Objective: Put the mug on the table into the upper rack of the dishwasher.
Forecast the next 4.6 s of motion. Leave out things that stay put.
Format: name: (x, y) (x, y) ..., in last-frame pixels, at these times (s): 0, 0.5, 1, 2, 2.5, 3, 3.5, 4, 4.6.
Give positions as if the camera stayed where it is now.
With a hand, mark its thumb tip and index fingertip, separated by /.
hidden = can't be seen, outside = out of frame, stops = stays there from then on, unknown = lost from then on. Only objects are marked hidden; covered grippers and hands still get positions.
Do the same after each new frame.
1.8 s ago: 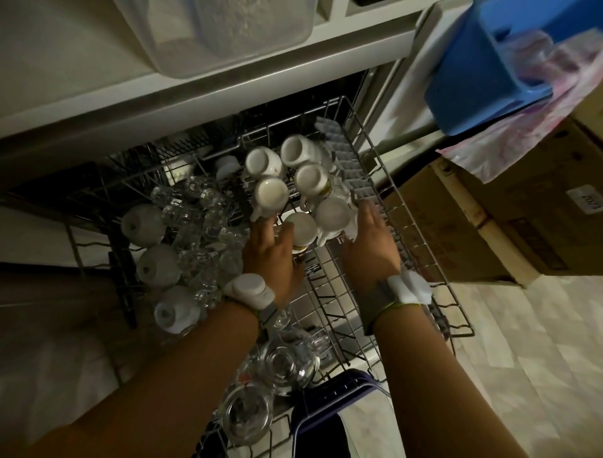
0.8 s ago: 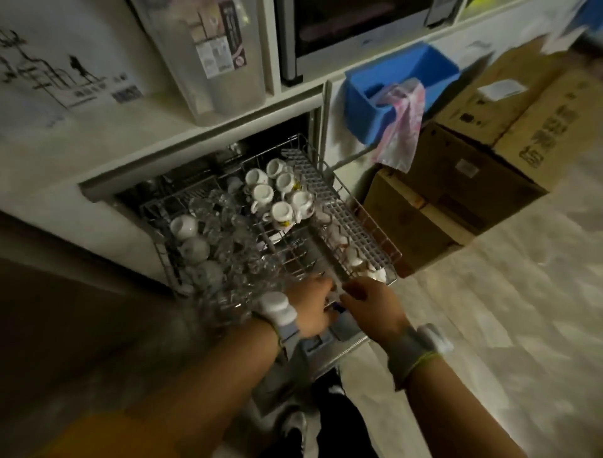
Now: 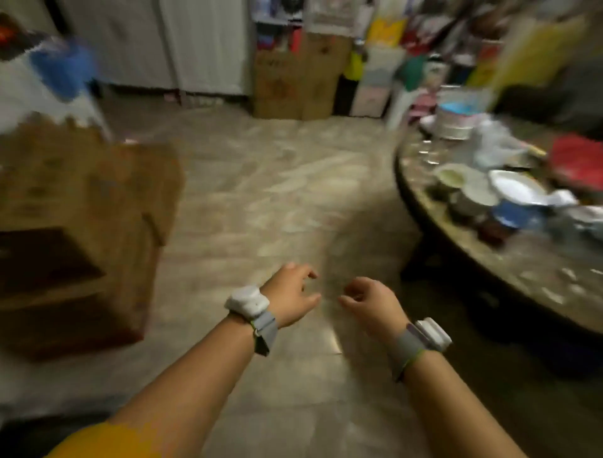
white enamel mug with blue rim: hidden (565, 225) (565, 225) (576, 231) (590, 219) (593, 226) (571, 203) (562, 201) (577, 195)
left hand: (322, 292)/(316, 273) (597, 251)/(597, 237) outside (602, 231)/(602, 231) outside outside outside outside outside
right hand: (337, 299)/(341, 296) outside outside outside outside outside outside outside outside

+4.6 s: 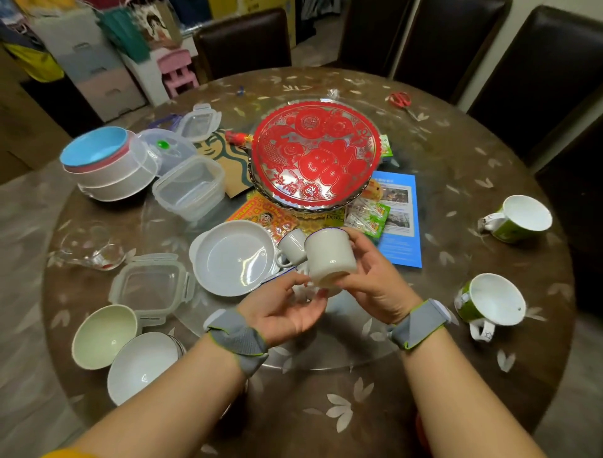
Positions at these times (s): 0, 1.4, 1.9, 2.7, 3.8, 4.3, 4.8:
white enamel mug with blue rim: (280, 278) (65, 315) outside hidden hidden hidden hidden
white enamel mug with blue rim: (318, 290) (127, 288) outside hidden hidden hidden hidden
blue-rimmed enamel mug with black print: (330, 256) (154, 316) outside hidden hidden hidden hidden
white enamel mug with dark red rim: (293, 246) (229, 265) outside hidden hidden hidden hidden
left hand: (320, 282)/(324, 279) (130, 321)/(136, 299) outside unknown
right hand: (329, 286)/(330, 232) (218, 290)/(242, 253) outside unknown

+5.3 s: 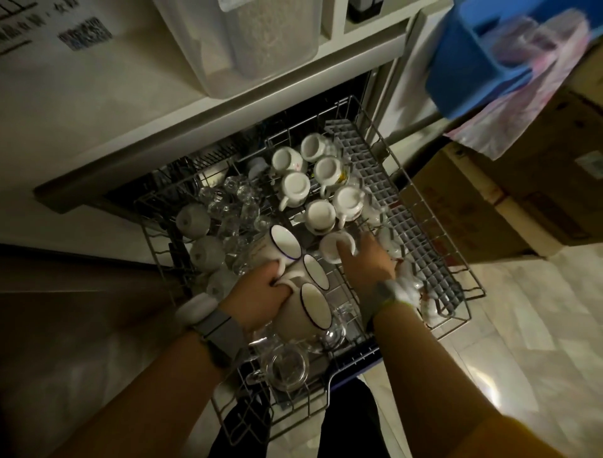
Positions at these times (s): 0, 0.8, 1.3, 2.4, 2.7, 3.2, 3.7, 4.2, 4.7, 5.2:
white enamel mug with blue rim: (276, 247) (342, 233) (303, 236) (306, 243) (315, 245) (315, 247) (320, 239) (351, 232) (351, 240) (352, 257)
white enamel mug with blue rim: (310, 274) (375, 261) (352, 233) (407, 211) (375, 236) (365, 231) (368, 229) (373, 226) stops
blue-rimmed enamel mug with black print: (303, 312) (357, 284) (323, 278) (319, 288) (330, 289) (330, 291) (343, 272) (389, 246) (407, 253) (391, 256)
gray folding cup shelf: (420, 255) (420, 255) (420, 255) (462, 264) (448, 246) stops
left hand: (292, 277)/(280, 287) (334, 249)/(347, 237) (297, 257)/(309, 249) (300, 264)/(313, 257) (307, 267)/(319, 261) (308, 268)/(319, 266) (317, 262)/(329, 258) (364, 252)/(374, 251) (350, 252)/(353, 256) (344, 267)/(351, 275)
right hand: (338, 242)/(351, 241) (376, 252)/(384, 252) (353, 246)/(363, 217) (397, 222)/(423, 195) (368, 251)/(389, 216) (372, 251)/(362, 219) (387, 244)/(383, 227) (373, 262)/(391, 241) (405, 273)/(407, 234) (395, 276)/(392, 241)

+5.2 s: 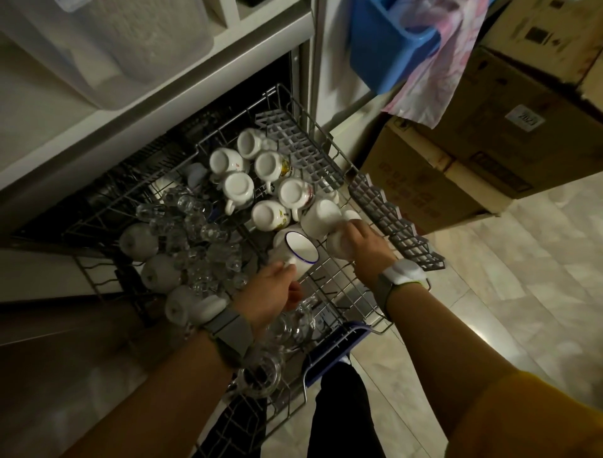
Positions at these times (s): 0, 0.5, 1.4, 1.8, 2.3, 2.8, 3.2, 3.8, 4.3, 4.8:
white enamel mug with blue rim: (295, 253) (306, 259) (397, 269) (374, 282) (393, 271) (367, 272) (368, 274) (372, 279) (372, 279) hidden
blue-rimmed enamel mug with black print: (342, 243) (343, 245) (354, 247) (356, 243) (357, 246) (353, 245) (354, 244) (344, 247) (344, 247) hidden
left hand: (291, 264)/(298, 271) (303, 269)/(311, 275) (350, 247)/(336, 251) (354, 251)/(374, 226) (349, 245)/(362, 230) (351, 252)/(365, 226) (345, 252)/(363, 225) (368, 335)/(362, 309) (538, 451)/(521, 412) outside
right hand: (352, 261)/(343, 227) (360, 256)/(361, 225) (384, 282)/(411, 258) (364, 284)/(375, 261) (381, 266)/(406, 258) (355, 264)/(376, 263) (362, 276)/(382, 260) (422, 309)/(420, 302) outside/(563, 446) outside

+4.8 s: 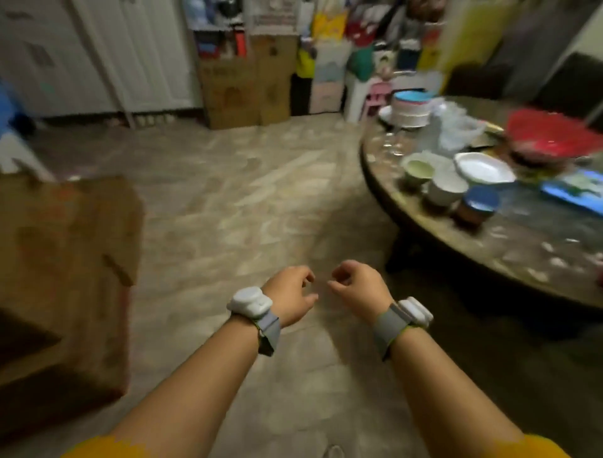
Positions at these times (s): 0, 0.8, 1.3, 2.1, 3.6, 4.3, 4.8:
green and white rabbit mug: hidden outside outside outside outside (188, 312) outside
green and white rabbit mug: hidden outside outside outside (554, 139) outside outside
left hand: (321, 293)/(316, 279) outside outside outside (582, 141)/(589, 150) outside outside
right hand: (328, 282)/(333, 279) outside outside outside outside (185, 277)/(162, 326) outside

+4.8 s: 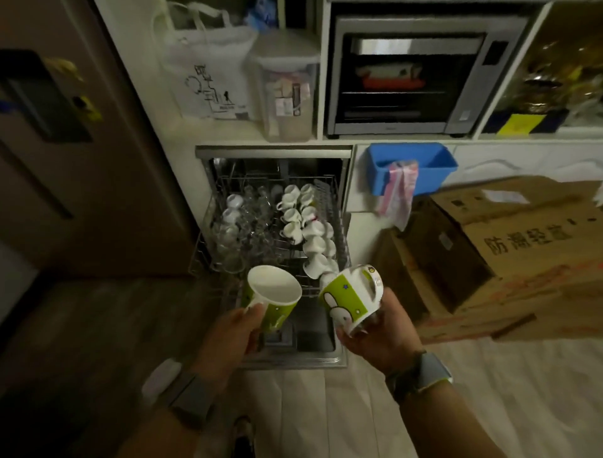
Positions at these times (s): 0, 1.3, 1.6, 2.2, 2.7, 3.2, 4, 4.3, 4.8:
green and white rabbit mug: (351, 298) (286, 237) (282, 241) (286, 237) (283, 240) (285, 239) (284, 229) (284, 229) (285, 235)
green and white rabbit mug: (270, 297) (257, 194) (255, 197) (254, 203) (253, 205) (254, 210) (294, 253) (291, 260) (292, 264)
left hand: (263, 305)/(266, 324) (251, 187)/(244, 193) (249, 189)/(241, 194) (246, 195)/(243, 201) (244, 197)/(240, 203) (246, 200)/(241, 208) (278, 240)/(278, 236) (276, 250)/(274, 254) (289, 244)/(306, 239)
right hand: (364, 286)/(347, 292) (283, 221)/(305, 229) (284, 223)/(304, 234) (290, 234)/(309, 235) (288, 224)/(302, 242) (287, 239)/(296, 241) (281, 251)/(304, 235) (280, 255)/(300, 239) (281, 257)/(301, 242)

